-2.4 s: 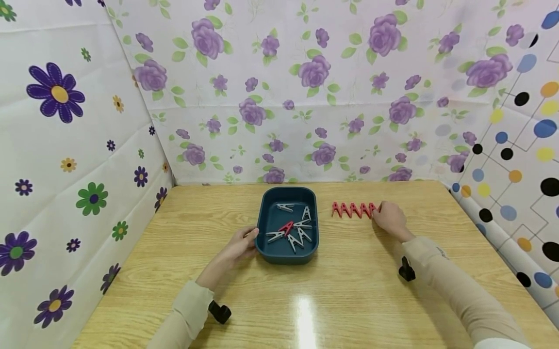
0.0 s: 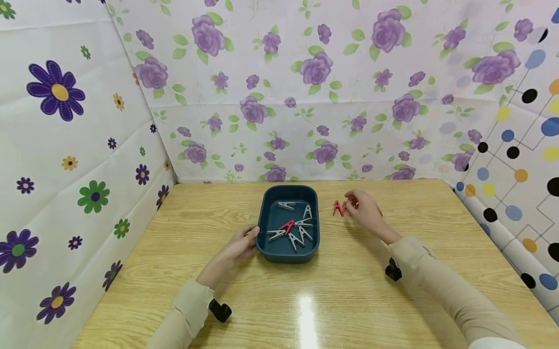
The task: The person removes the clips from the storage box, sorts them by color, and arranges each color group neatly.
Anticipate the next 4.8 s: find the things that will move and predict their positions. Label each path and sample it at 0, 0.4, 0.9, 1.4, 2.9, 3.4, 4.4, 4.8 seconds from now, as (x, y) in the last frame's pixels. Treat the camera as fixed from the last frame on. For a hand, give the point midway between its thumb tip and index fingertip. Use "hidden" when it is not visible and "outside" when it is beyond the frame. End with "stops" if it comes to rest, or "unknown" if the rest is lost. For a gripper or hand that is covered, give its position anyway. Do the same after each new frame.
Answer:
right hand: (341, 199) (336, 199) (329, 200) (323, 202) (303, 206) (294, 208) (285, 220) (281, 226)

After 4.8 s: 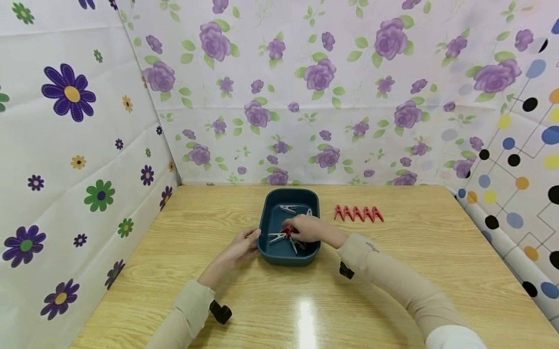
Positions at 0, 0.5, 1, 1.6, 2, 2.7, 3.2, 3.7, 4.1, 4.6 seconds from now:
red clothespin: (288, 230) (290, 230) (288, 227) (288, 227) (287, 224) (289, 213) (291, 212) (295, 209) (299, 206) (303, 204)
right hand: (282, 229) (283, 233) (283, 228) (290, 228) (288, 224) (287, 216) (290, 214) (294, 211) (297, 209) (302, 207)

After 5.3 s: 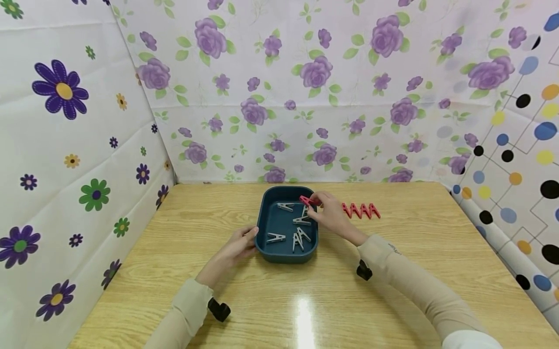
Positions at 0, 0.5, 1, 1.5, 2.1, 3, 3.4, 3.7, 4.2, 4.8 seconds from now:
red clothespin: (307, 201) (313, 201) (323, 200) (329, 201) (337, 204) (346, 207) (350, 208) (353, 209) (358, 209) (361, 207)
right hand: (305, 204) (311, 204) (320, 203) (324, 204) (331, 209) (339, 210) (343, 212) (345, 212) (349, 213) (354, 210)

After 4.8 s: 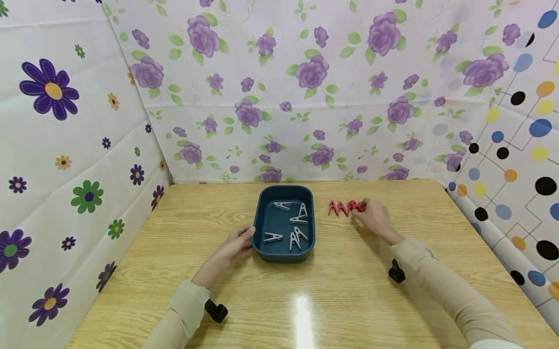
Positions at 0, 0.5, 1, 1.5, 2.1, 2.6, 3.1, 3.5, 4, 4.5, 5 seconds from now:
red clothespin: (358, 206) (361, 203) (366, 203) (370, 203) (375, 203) (379, 204) (381, 205) (380, 206) (380, 207) (380, 208) hidden
right hand: (350, 209) (353, 208) (358, 206) (362, 206) (369, 207) (371, 209) (373, 210) (373, 210) (375, 211) (377, 210) (371, 199)

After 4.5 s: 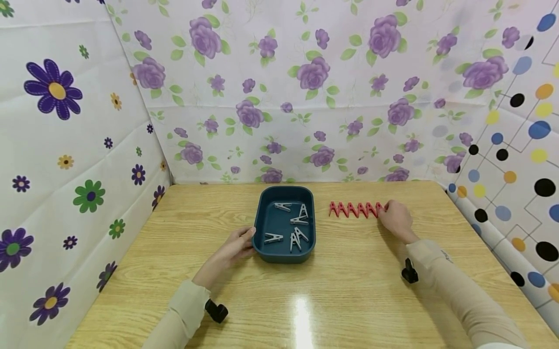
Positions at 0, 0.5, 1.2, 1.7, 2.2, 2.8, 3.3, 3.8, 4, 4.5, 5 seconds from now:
right hand: (377, 211) (371, 200) (360, 199) (353, 200) (346, 200) (337, 201) (329, 203) (323, 202) (321, 202) (313, 204) (305, 209)

